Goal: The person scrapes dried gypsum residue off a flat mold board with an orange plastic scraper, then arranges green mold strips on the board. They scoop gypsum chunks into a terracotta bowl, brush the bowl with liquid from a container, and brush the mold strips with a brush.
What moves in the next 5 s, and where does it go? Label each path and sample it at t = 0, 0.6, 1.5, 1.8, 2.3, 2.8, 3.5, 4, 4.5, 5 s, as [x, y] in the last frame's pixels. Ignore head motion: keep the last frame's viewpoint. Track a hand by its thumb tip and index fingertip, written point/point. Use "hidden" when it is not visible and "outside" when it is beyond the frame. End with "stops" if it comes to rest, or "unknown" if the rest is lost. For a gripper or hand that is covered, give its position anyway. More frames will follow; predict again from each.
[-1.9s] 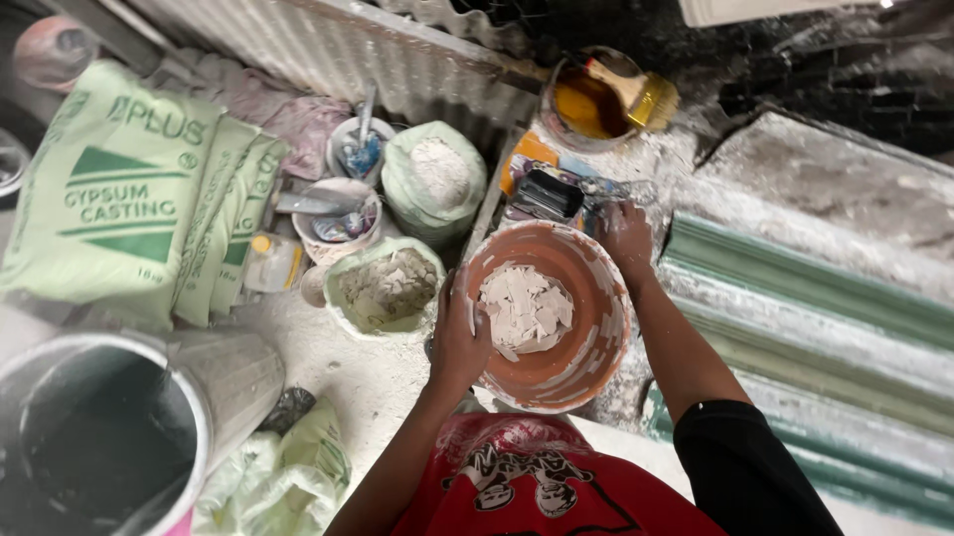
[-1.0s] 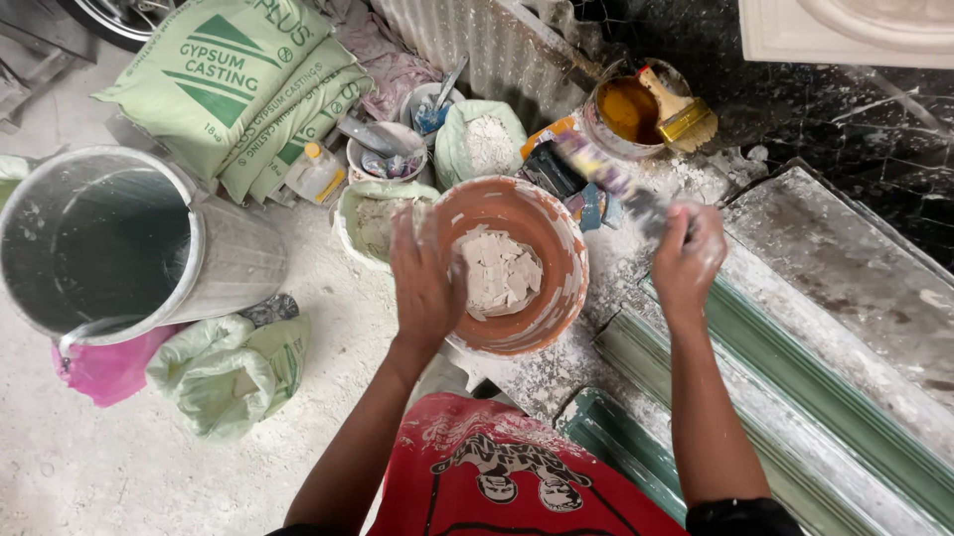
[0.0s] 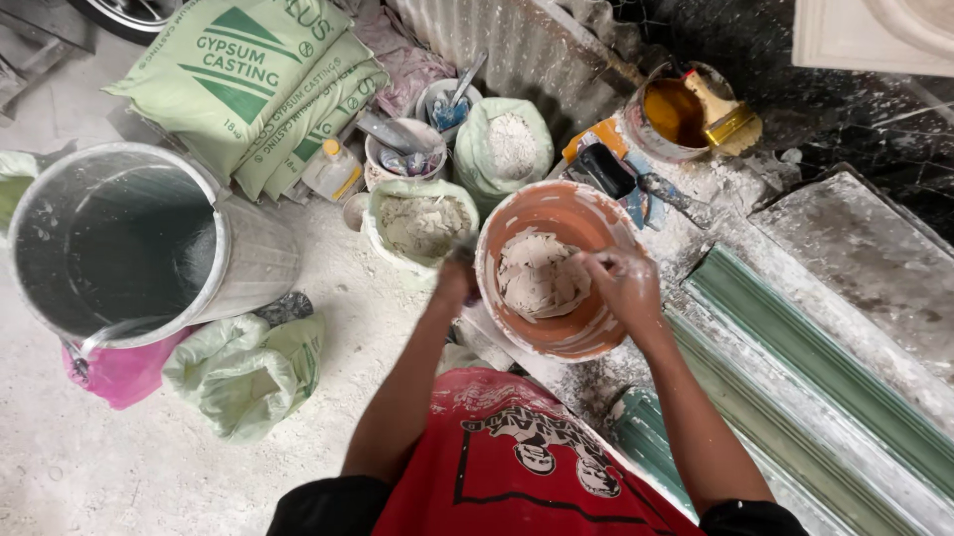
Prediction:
terracotta-colored plastic bowl: [558, 271] [613, 303] [558, 283] [547, 279] [547, 273] [546, 283] [545, 272] [553, 279] [557, 298] [560, 289]
metal scraper with purple and yellow handle: [464, 259] [469, 245] [587, 300] [588, 297] [559, 235] [573, 257] [565, 273] [574, 294] [561, 340] [593, 272]
left hand: [473, 240]/[486, 245] [475, 267]/[465, 244] [572, 298]/[588, 273] [556, 290]/[572, 247] [570, 279]/[587, 237] [563, 292]/[585, 266] [571, 281]/[590, 259] [559, 305]/[603, 299] [545, 328]/[582, 328] [561, 312]/[594, 300]
right hand: [587, 256]/[589, 257] [677, 313]/[686, 288] [652, 266]/[636, 253] [638, 244]/[622, 237] [633, 223]/[608, 222] [632, 219]/[614, 223] [633, 224]/[628, 228] [629, 228]/[612, 224] [616, 238]/[605, 225] [623, 239]/[610, 227]

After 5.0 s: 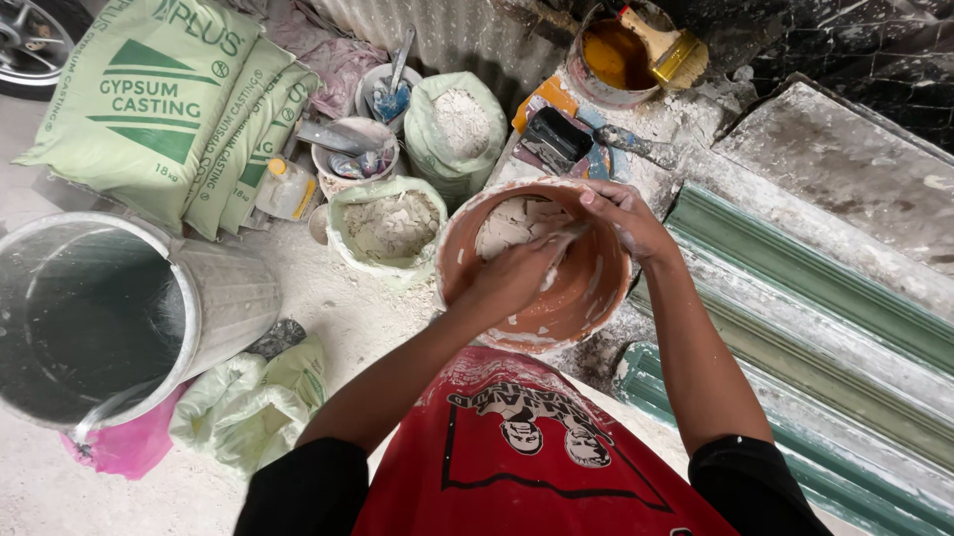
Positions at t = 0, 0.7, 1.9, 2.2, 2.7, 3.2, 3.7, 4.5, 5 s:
terracotta-colored plastic bowl: [534, 265] [529, 258] [490, 239] [495, 237] [500, 229] [502, 232] [492, 244] [502, 242] [497, 237]
metal scraper with purple and yellow handle: [563, 238] [556, 260] [526, 309] [484, 292] [470, 292] [430, 233] hidden hidden hidden
left hand: [541, 285]/[571, 265] [554, 284]/[558, 269] [513, 330]/[511, 316] [464, 307]/[467, 298] [469, 298]/[480, 264] [455, 276]/[453, 249] [509, 265]/[502, 263] [495, 227]/[491, 234] [494, 232]/[492, 238]
right hand: [586, 198]/[571, 188] [590, 201]/[575, 186] [534, 210]/[533, 187] [531, 196]/[529, 178] [540, 182]/[534, 173] [538, 181]/[533, 169] [498, 193]/[486, 174] [515, 184]/[509, 174] [509, 176]/[498, 164]

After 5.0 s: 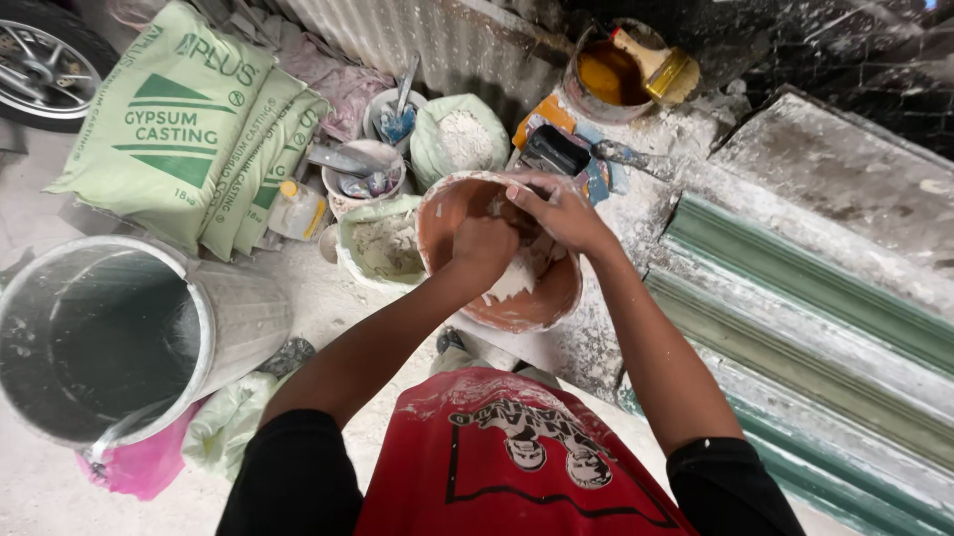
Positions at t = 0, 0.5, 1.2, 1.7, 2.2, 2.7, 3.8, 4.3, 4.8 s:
terracotta-colored plastic bowl: [499, 250] [490, 255] [511, 246] [506, 253] [503, 250] [507, 236] [550, 236] [628, 262] [519, 280]
metal scraper with purple and yellow handle: hidden hidden hidden hidden [509, 259] [529, 287] [463, 216] [516, 235] [530, 210]
left hand: [497, 246]/[495, 253] [474, 237]/[468, 243] [525, 250]/[520, 242] [528, 272]/[524, 264] [518, 267]/[515, 266] [496, 304]/[498, 297] [443, 226]/[451, 213] [522, 239]/[524, 228] [423, 270]/[454, 261]
right hand: [509, 192]/[499, 181] [493, 201]/[486, 187] [533, 187]/[523, 180] [519, 199]/[514, 189] [526, 192]/[519, 181] [550, 190]/[545, 178] [621, 226]/[631, 199] [660, 323]/[679, 295] [616, 279]/[612, 267]

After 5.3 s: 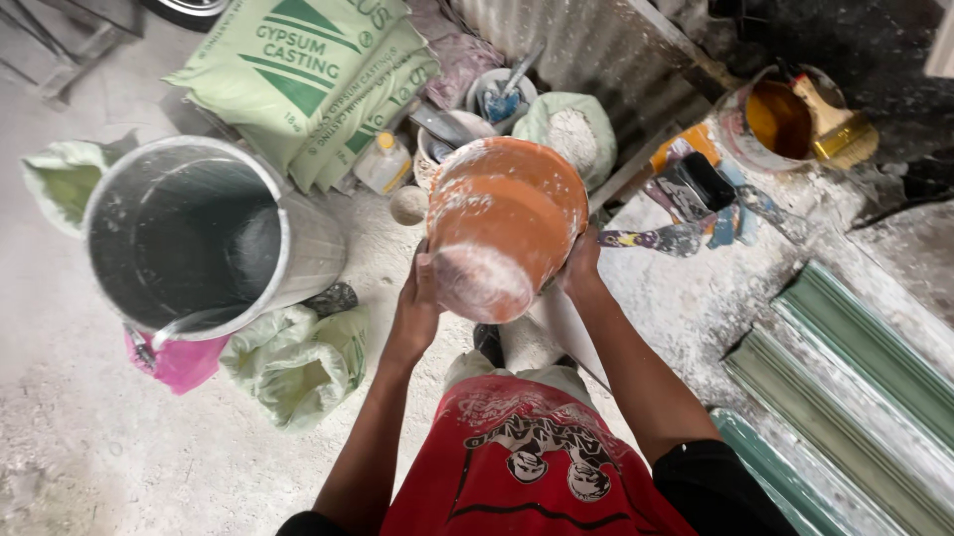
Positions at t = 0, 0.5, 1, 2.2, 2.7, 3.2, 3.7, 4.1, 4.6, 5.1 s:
terracotta-colored plastic bowl: [504, 226] [547, 192] [623, 227] [651, 317] [646, 317] [637, 315] [649, 303] [652, 287] [629, 297] [625, 295]
wide paintbrush with wooden handle: [833, 125] [833, 125] [833, 125] [817, 128] [801, 99] [830, 97] [780, 87] [678, 271] [597, 316] [575, 280]
left hand: [420, 256]/[429, 237] [555, 278]/[523, 206] [571, 192]/[551, 151] [841, 114]/[801, 112] [823, 98]/[797, 93] [825, 109]/[845, 90] [772, 74]/[765, 77] [702, 285]/[712, 258] [636, 303]/[645, 283] [591, 295]/[595, 280]
right hand: [586, 215]/[560, 204] [589, 196]/[560, 175] [714, 234]/[691, 215] [729, 328]/[738, 288] [720, 331]/[725, 292] [717, 328]/[716, 297] [709, 348]/[687, 352] [694, 356]/[683, 352] [634, 387]/[686, 350] [617, 384]/[679, 365]

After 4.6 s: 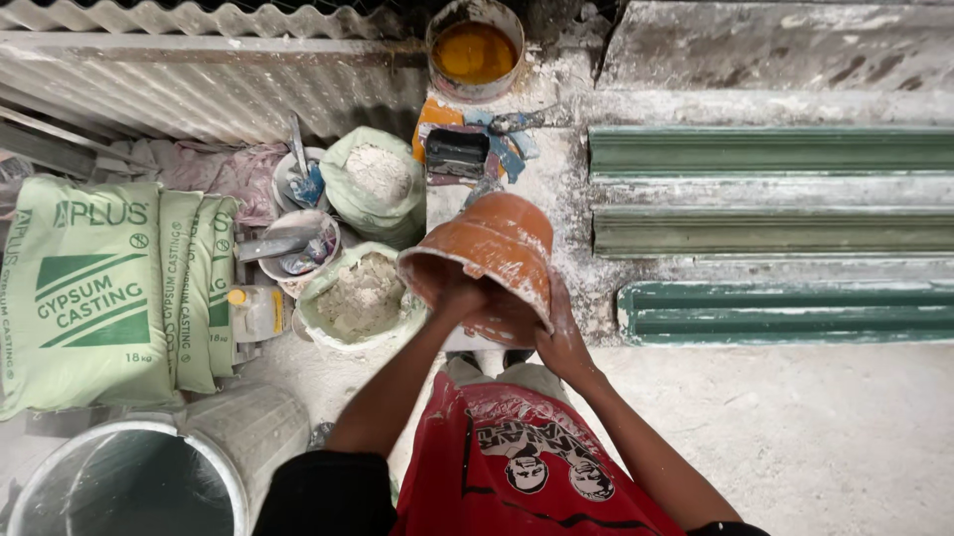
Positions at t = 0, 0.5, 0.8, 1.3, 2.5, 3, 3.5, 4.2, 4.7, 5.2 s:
terracotta-colored plastic bowl: [483, 268] [483, 267] [497, 270] [481, 265] [488, 267] [488, 266] [499, 268] [483, 263] [505, 269] [493, 269]
wide paintbrush with wooden handle: [480, 298] [437, 291] [483, 308] [471, 286] [496, 302] [460, 302] [492, 286] [507, 349] [490, 323] [489, 303]
left hand: [497, 264]/[492, 242] [459, 289]/[453, 275] [504, 313]/[495, 295] [496, 288]/[491, 277] [530, 300]/[527, 289] [481, 312]/[476, 296] [489, 289]/[481, 289] [486, 348]/[496, 322] [503, 329]/[509, 304] [514, 306]/[511, 299]
right hand: [546, 327]/[552, 270] [537, 334]/[561, 282] [547, 321]/[565, 260] [535, 330]/[558, 272] [548, 335]/[564, 271] [544, 334]/[565, 280] [557, 328]/[577, 259] [525, 340]/[552, 299] [544, 332]/[573, 276] [541, 341]/[570, 291]

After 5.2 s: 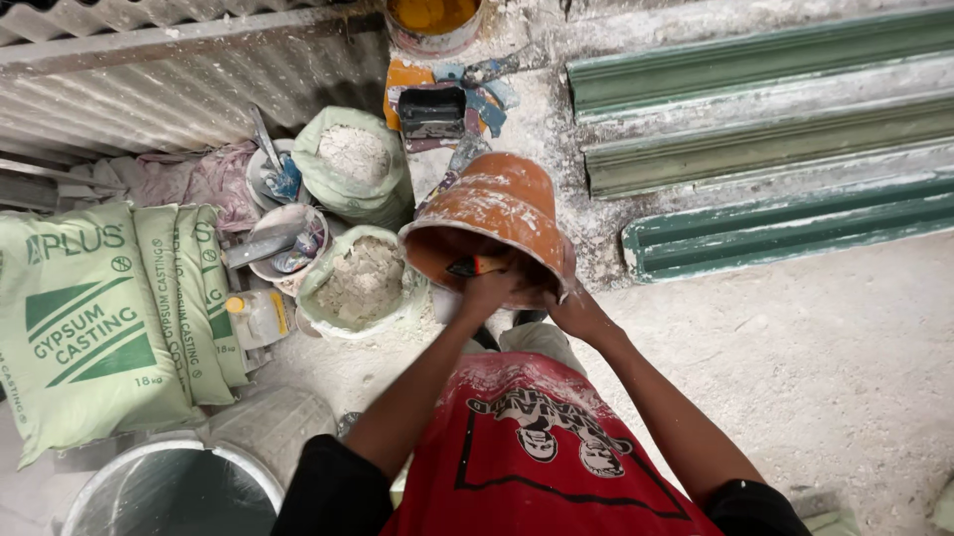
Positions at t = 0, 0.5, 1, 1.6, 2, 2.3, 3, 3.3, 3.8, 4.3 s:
terracotta-colored plastic bowl: [487, 229] [485, 233] [472, 253] [474, 242] [481, 239] [483, 235] [483, 210] [489, 207] [518, 191] [506, 197]
wide paintbrush with wooden handle: [489, 265] [493, 287] [458, 231] [464, 211] [478, 260] [474, 261] [443, 185] [502, 233] [394, 6] outside
left hand: [515, 264]/[511, 258] [526, 289]/[515, 271] [463, 232]/[463, 216] [472, 216]/[475, 215] [483, 247]/[498, 246] [484, 240]/[492, 240] [435, 189]/[449, 171] [514, 243]/[497, 249] outside/[407, 4] outside
right hand: [548, 295]/[570, 239] [533, 287]/[538, 261] [513, 226]/[508, 182] [485, 190]/[472, 168] [489, 182]/[476, 163] [475, 189]/[460, 168] [497, 144]/[482, 138] [523, 139]/[504, 139] [560, 165]/[564, 147] [571, 169]/[535, 169]

